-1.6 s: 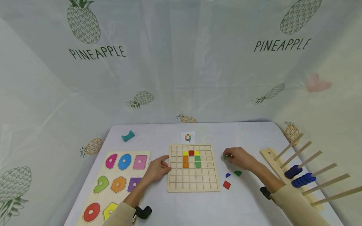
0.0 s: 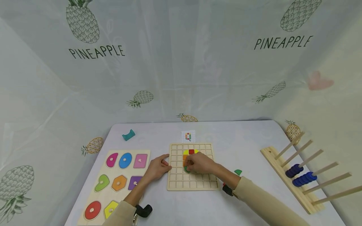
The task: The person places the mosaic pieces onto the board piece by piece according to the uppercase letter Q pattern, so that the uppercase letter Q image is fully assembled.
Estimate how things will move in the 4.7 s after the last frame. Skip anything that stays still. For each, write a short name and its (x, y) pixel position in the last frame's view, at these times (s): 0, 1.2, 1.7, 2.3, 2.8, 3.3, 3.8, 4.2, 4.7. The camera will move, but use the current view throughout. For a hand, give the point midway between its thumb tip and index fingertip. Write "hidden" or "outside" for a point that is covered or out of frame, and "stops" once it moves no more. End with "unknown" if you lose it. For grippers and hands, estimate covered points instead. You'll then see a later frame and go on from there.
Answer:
right hand: (187, 171) (186, 173) (186, 173) (190, 172) (214, 172) (228, 184) (228, 187) stops

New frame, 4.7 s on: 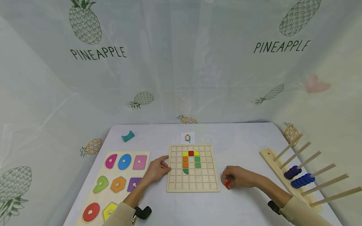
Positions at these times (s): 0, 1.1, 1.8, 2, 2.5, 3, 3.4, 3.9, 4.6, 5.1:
red square mosaic piece: (228, 185) (219, 179) (208, 176) (203, 175) (196, 173) (193, 172) stops
right hand: (230, 189) (222, 183) (208, 178) (204, 178) (196, 174) (193, 173) stops

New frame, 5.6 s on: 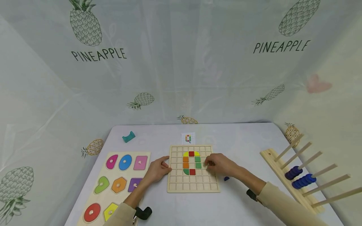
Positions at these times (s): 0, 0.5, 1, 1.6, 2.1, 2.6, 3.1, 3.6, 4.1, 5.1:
green quarter-circle mosaic piece: (238, 174) (238, 174) (238, 173) (237, 173) (236, 173) (231, 173) (225, 172) (219, 170) (211, 169) (200, 171)
right hand: (208, 169) (231, 173) (237, 178) (239, 178) (238, 178) (232, 178) (227, 174) (221, 173) (213, 172) (201, 174)

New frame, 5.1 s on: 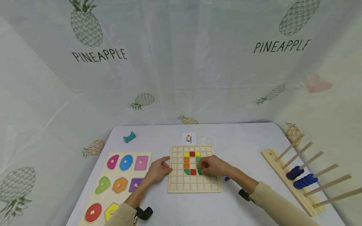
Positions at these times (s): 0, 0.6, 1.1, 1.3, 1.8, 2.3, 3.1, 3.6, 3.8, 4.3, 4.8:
small blue semicircle mosaic piece: (227, 179) (227, 179) (227, 179) (227, 179) (227, 179) (227, 179) (226, 177) (226, 176) (226, 175) (227, 175) (222, 172)
right hand: (202, 174) (200, 174) (199, 174) (200, 175) (199, 174) (200, 174) (226, 180) (227, 179) (228, 179) (230, 178) (226, 176)

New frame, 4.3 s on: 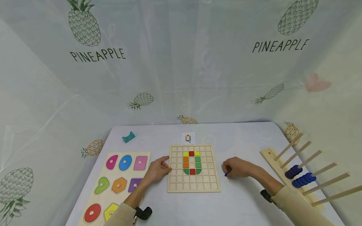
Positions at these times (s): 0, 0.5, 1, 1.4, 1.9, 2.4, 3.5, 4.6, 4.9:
small blue semicircle mosaic piece: (226, 175) (221, 171) (219, 171) (219, 167) (216, 167) (212, 169) (206, 169) (199, 177) (198, 178)
right hand: (230, 178) (225, 175) (222, 175) (221, 174) (218, 172) (213, 171) (206, 172) (200, 180) (200, 180)

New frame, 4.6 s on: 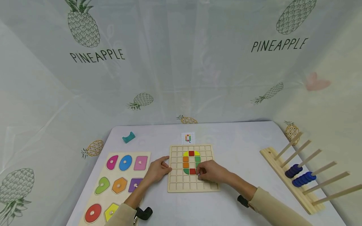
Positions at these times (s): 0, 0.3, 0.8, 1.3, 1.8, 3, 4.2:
right hand: (199, 179) (199, 180) (199, 180) (200, 182) (200, 184) (211, 165) (200, 183)

